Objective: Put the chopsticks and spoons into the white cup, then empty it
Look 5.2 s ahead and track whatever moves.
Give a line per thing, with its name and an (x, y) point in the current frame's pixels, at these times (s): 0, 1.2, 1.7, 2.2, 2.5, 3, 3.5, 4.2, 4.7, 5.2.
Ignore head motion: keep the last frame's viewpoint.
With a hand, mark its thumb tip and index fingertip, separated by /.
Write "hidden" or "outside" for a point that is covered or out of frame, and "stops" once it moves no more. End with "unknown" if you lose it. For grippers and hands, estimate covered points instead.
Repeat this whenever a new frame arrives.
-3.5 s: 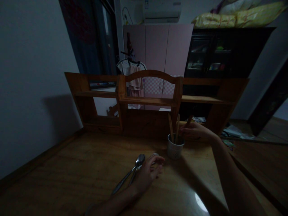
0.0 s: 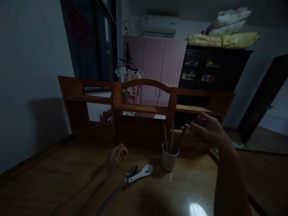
long metal spoon: (182, 136) (177, 148) (175, 151) hidden hidden hidden hidden hidden hidden hidden
long metal spoon: (120, 186) (120, 186) (120, 186) (120, 186) (120, 188) (125, 170) (125, 173) (170, 140) (170, 142) hidden
left hand: (122, 145)/(128, 156) (128, 150)/(130, 160) (130, 152)/(131, 162) (137, 163)/(134, 163) (138, 168)/(135, 169) (134, 156)/(135, 148) (137, 159)/(137, 146) (133, 153)/(135, 151) (136, 161)/(138, 158) (135, 159)/(138, 157)
right hand: (189, 125)/(197, 124) (179, 149)/(183, 147) (177, 144)/(180, 150) (184, 131)/(184, 132) (188, 121)/(188, 126) (155, 134)/(153, 135) (136, 151)/(136, 153) (174, 123)/(174, 123) (171, 125)/(170, 126) (162, 136)/(162, 138)

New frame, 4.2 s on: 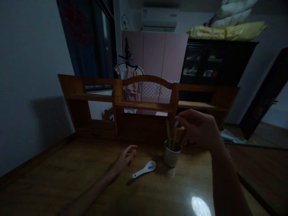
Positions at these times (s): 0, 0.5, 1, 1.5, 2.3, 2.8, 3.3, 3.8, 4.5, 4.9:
white ceramic spoon: (145, 169) (145, 169) (145, 169) (145, 169) (146, 169) (146, 162) (146, 159) (146, 159) (145, 149) (146, 148)
left hand: (136, 150)/(137, 148) (139, 157)/(141, 154) (138, 155)/(141, 153) (138, 156)/(142, 154) (144, 176)/(138, 176) (144, 164)/(140, 168) (138, 162)/(138, 160) (139, 162)/(138, 160) (138, 158)/(139, 160) (135, 160)/(139, 155)
right hand: (177, 119)/(177, 119) (174, 121)/(172, 122) (164, 133)/(164, 134) (165, 142)/(163, 138) (173, 129)/(172, 130) (153, 146)/(152, 144) (155, 151)/(149, 151) (156, 164)/(146, 158) (149, 148)/(154, 147) (150, 144)/(155, 144)

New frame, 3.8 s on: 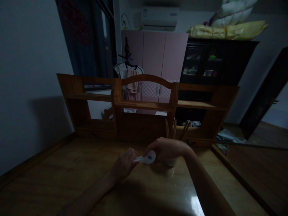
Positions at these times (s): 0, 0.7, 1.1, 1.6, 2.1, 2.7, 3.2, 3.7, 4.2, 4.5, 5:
white ceramic spoon: (145, 158) (144, 148) (144, 148) (144, 147) (145, 147) (145, 147) (145, 148) (145, 150) (179, 129) (178, 137) (173, 145)
left hand: (138, 161)/(137, 160) (136, 158)/(138, 160) (134, 159)/(138, 154) (134, 159)/(138, 153) (134, 159)/(138, 154) (135, 159)/(138, 157) (136, 159)/(137, 161) (136, 159)/(138, 160) (136, 159)/(139, 160) stops
right hand: (155, 163)/(144, 157) (148, 147)/(153, 146) (148, 144)/(154, 143) (148, 142)/(154, 142) (148, 142)/(154, 142) (148, 142)/(154, 143) (149, 143)/(154, 144) (149, 148)/(153, 147) (186, 126)/(187, 128) (178, 129)/(182, 133) (171, 139)/(177, 143)

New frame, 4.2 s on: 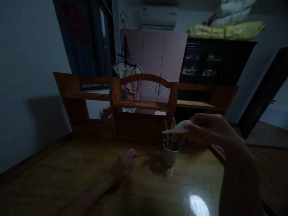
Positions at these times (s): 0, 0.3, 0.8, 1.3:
white ceramic spoon: (178, 128) (177, 137) (172, 145) (170, 148)
right hand: (185, 126)/(186, 128) (177, 128)/(180, 132) (170, 139)/(176, 142) (169, 145)/(174, 146)

